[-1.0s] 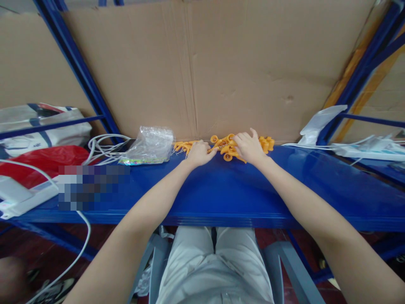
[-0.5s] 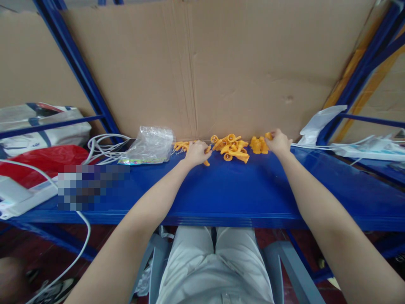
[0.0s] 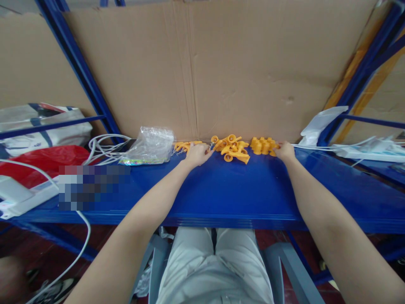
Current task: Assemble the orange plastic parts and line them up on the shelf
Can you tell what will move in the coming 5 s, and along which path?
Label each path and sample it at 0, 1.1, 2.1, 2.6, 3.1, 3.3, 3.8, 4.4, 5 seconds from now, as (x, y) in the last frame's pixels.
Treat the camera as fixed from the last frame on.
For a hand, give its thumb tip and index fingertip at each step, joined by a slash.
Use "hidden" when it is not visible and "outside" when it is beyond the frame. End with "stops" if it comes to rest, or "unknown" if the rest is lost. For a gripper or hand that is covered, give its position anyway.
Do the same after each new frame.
orange-handled corkscrew: (208, 148) (197, 146) (199, 145) (201, 145) (203, 148) (204, 148) hidden hidden hidden
orange plastic sleeve: hidden hidden hidden (240, 140) (235, 150) (233, 152) (230, 150) (229, 149) (229, 144)
orange-handled corkscrew: hidden hidden hidden hidden (227, 150) (226, 151) (224, 148) (221, 146) (217, 141)
left hand: (211, 151)/(207, 155) (200, 150)/(198, 144) (194, 146)/(195, 145) (198, 150)/(196, 147) (193, 154)/(197, 152) (196, 151)/(199, 150) (222, 153)/(223, 148) (217, 152)/(222, 149) (216, 145)/(219, 141)
right hand: (274, 149)/(273, 145) (257, 142)/(255, 141) (232, 155)/(233, 150) (243, 143)/(238, 139) (239, 148)/(233, 151) (238, 153)/(231, 155) (232, 151)/(230, 153) (229, 153)/(227, 153) (232, 145)/(228, 141)

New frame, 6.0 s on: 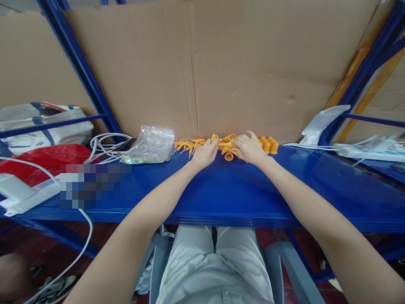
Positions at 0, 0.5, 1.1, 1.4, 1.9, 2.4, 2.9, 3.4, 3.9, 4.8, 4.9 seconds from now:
orange plastic sleeve: (229, 145) (229, 144) (235, 140) (248, 135) (261, 149) (261, 151) stops
orange-handled corkscrew: (219, 144) (218, 141) (218, 148) (216, 149) (204, 140) (200, 140) (193, 138) (191, 132) (197, 144) (192, 142) (192, 142)
left hand: (216, 148)/(218, 142) (216, 146)/(221, 142) (222, 148)/(221, 146) (220, 149)/(217, 148) (205, 139)/(207, 144) (204, 141)/(207, 145) (199, 141)/(200, 139) (194, 142)/(197, 139) (197, 146)/(201, 146) (213, 147)/(218, 138) (213, 147)/(218, 139)
right hand: (232, 148)/(228, 142) (231, 147)/(226, 143) (238, 140)/(232, 141) (248, 136)/(245, 134) (257, 147)/(260, 148) (257, 150)/(262, 150) (261, 147)/(263, 145) (261, 147)/(263, 144) (260, 145)/(262, 144) (254, 140)/(255, 144) (254, 141)/(254, 144)

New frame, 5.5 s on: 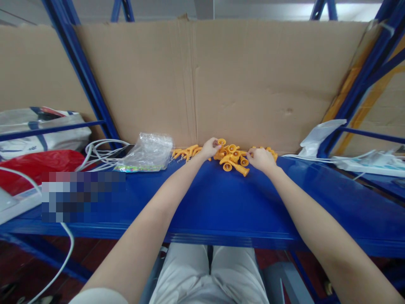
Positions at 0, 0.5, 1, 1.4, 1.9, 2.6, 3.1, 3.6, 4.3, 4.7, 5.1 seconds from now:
orange plastic sleeve: (221, 143) (221, 146) (222, 148) (223, 150) (226, 154) (227, 156) (228, 156) (229, 152) (224, 158) (225, 156) (257, 145)
orange-handled corkscrew: hidden hidden hidden (203, 143) (210, 149) (218, 156) (218, 156) (218, 155) (219, 157) (218, 159) (214, 158)
right hand: (248, 153)/(249, 156) (246, 154)/(246, 157) (246, 153)/(245, 157) (228, 149)/(227, 142) (222, 157)/(221, 150) (228, 159)/(225, 152) (226, 158)/(227, 151) (229, 155)/(225, 148) (225, 161)/(219, 158) (227, 157)/(221, 158) (254, 145)/(252, 144)

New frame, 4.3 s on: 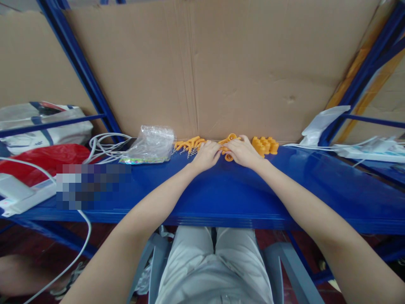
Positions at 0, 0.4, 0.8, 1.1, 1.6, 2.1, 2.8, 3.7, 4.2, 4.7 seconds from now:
orange plastic sleeve: (226, 149) (227, 146) (258, 134) (273, 142) (270, 153) (269, 154) hidden (269, 152) stops
orange-handled corkscrew: (221, 148) (219, 149) (216, 149) (215, 149) (213, 151) (201, 142) (190, 145) hidden hidden hidden
left hand: (219, 151)/(221, 151) (222, 150)/(224, 152) (218, 150)/(219, 153) (218, 150)/(219, 153) (217, 151)/(219, 151) (200, 143)/(203, 141) (194, 150)/(192, 145) (211, 148)/(215, 140) (218, 147)/(221, 146) (214, 145)/(221, 144)
right hand: (226, 151)/(221, 148) (228, 148)/(223, 149) (255, 135)/(253, 134) (269, 143)/(269, 141) (269, 149)/(270, 146) (266, 152)/(266, 148) (242, 144)/(243, 143) (233, 150)/(234, 152) (228, 146)/(228, 145) (227, 147)/(226, 146)

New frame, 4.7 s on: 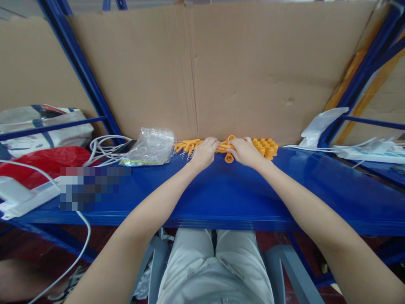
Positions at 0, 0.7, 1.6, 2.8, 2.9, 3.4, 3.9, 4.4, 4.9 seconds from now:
orange plastic sleeve: (229, 147) (232, 151) (228, 151) (278, 155) stops
orange-handled corkscrew: (220, 147) (225, 151) (220, 150) (203, 143) (201, 144) (196, 145) (188, 144) (187, 144) (184, 140)
left hand: (214, 147)/(221, 145) (216, 149)/(228, 144) (215, 152)/(219, 154) (196, 147)/(202, 144) (196, 147)/(202, 143) (195, 148)/(197, 145) (199, 152)/(192, 142) (196, 150)/(192, 145) (191, 148)/(190, 145)
right hand: (227, 148)/(226, 148) (233, 153)/(234, 153) (227, 154)/(229, 151) (276, 150)/(280, 147) (278, 151)/(281, 147) (279, 151)/(280, 147) (274, 145)/(278, 143) (278, 143)/(278, 143) (273, 135)/(273, 137)

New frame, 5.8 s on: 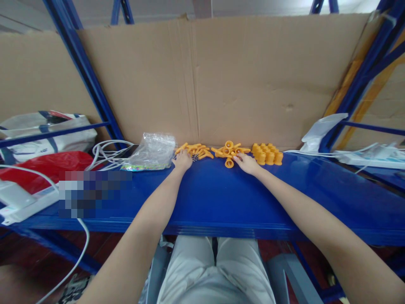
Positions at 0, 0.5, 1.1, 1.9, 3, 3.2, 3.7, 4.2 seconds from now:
orange corkscrew with sleeve: (238, 155) (237, 155) (233, 142) (219, 148) (227, 157) stops
left hand: (188, 154)/(188, 149) (193, 152)/(194, 146) (221, 158)/(223, 148) (221, 146)/(221, 159) (221, 160)/(222, 159) (222, 158)/(222, 158) stops
right hand: (234, 157)/(234, 159) (234, 158)/(235, 161) (234, 144)/(231, 144) (221, 156)/(219, 153) (227, 159)/(226, 156) (228, 158)/(225, 155) (230, 158)/(225, 156) (230, 155)/(225, 156)

